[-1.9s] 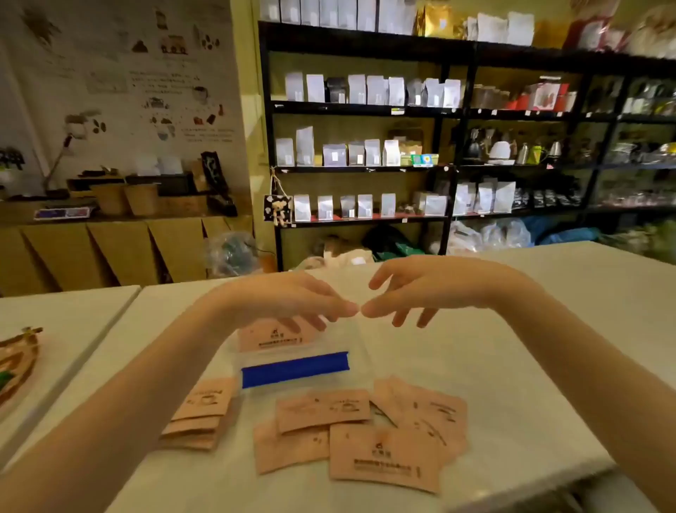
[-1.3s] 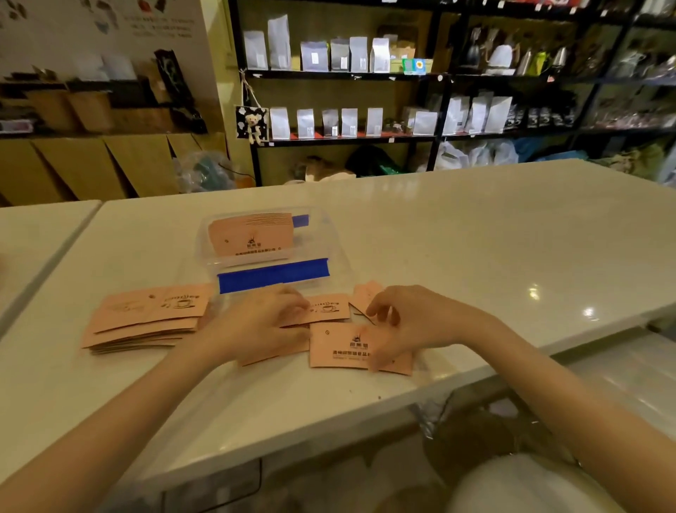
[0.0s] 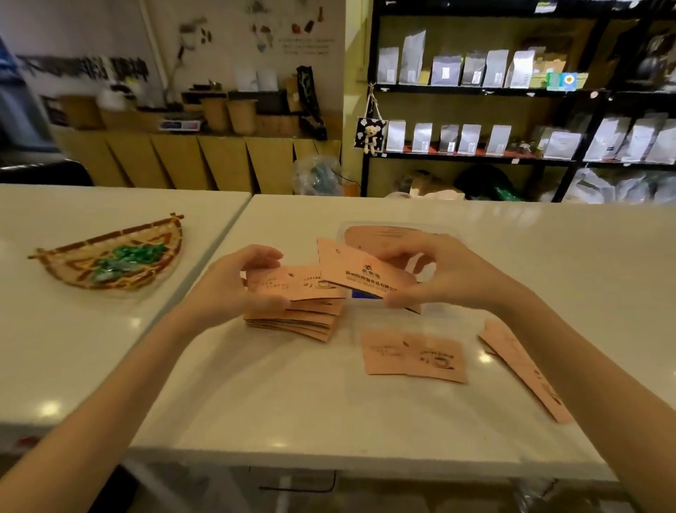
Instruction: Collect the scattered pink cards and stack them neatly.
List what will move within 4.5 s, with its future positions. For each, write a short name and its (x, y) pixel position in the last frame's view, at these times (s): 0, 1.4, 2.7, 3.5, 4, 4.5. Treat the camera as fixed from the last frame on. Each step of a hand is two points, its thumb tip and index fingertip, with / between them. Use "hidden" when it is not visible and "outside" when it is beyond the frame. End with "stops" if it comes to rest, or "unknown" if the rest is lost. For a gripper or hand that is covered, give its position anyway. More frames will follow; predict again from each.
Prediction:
pink card with logo and text: (368, 274) (300, 299) (300, 299) hidden hidden hidden
pink card with coffee cup print: (414, 355) (414, 355) (430, 310) (284, 292) hidden hidden
pink card with coffee cup print: (527, 370) (527, 370) (499, 282) (305, 266) (297, 290) (307, 293)
left hand: (296, 301)/(288, 253) (475, 347)/(460, 268) (427, 332)/(415, 272) (296, 308)/(273, 234) (302, 305)/(289, 256) (446, 283)/(453, 245)
right hand: (375, 297)/(365, 260) (462, 318)/(468, 266) (481, 299)/(504, 255) (297, 286)/(313, 241) (294, 304)/(303, 269) (421, 271)/(410, 243)

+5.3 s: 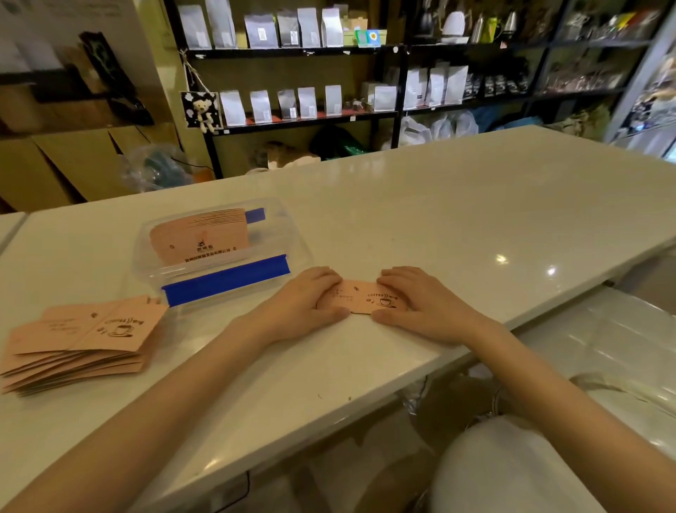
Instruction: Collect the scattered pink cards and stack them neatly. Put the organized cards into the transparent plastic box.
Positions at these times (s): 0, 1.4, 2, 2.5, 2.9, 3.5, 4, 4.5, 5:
stack of pink cards: (82, 346) (82, 346) (82, 346) (99, 350) (100, 349) (90, 353) (205, 310) (226, 316) (230, 318)
pink card with coffee cup print: (362, 297) (69, 276) (51, 336) (71, 333) (74, 338) hidden hidden hidden hidden
left hand: (351, 310)/(343, 274) (69, 292)/(72, 257) (46, 359)/(57, 317) (44, 348)/(71, 314) (47, 362)/(66, 340) (44, 394)/(54, 339) (190, 334)/(177, 287) (210, 344)/(185, 278) (222, 365)/(186, 289)
right hand: (370, 314)/(374, 275) (99, 291)/(114, 238) (74, 354)/(91, 306) (78, 343)/(106, 325) (79, 351)/(104, 330) (82, 374)/(94, 333) (225, 326)/(210, 277) (247, 334)/(235, 266) (255, 349)/(246, 281)

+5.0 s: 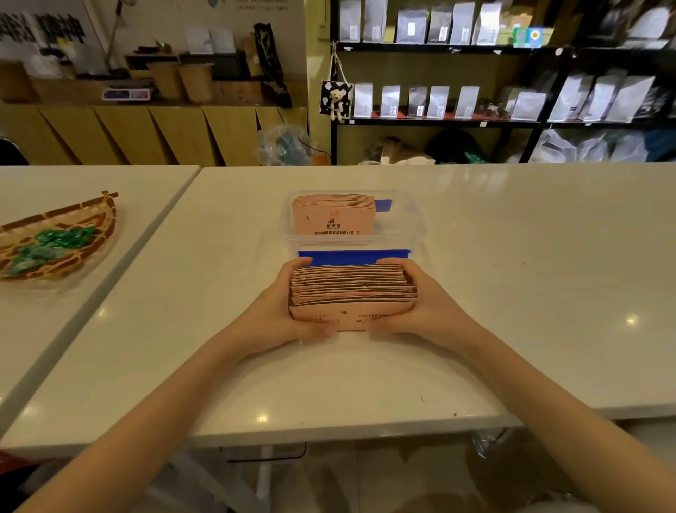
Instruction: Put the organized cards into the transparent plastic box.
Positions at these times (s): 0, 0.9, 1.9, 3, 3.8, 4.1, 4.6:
stack of pink cards: (352, 295) (346, 290) (338, 176) (331, 222) stops
left hand: (336, 336)/(318, 258) (339, 324)/(315, 257) (311, 196)/(317, 163) (306, 237)/(308, 213) (301, 227)/(300, 208) (302, 232)/(298, 196) (300, 232)/(298, 196)
right hand: (368, 331)/(371, 265) (356, 318)/(366, 259) (360, 186)/(356, 158) (343, 231)/(340, 207) (361, 190)/(362, 193) (367, 168)/(367, 209) (366, 170)/(349, 193)

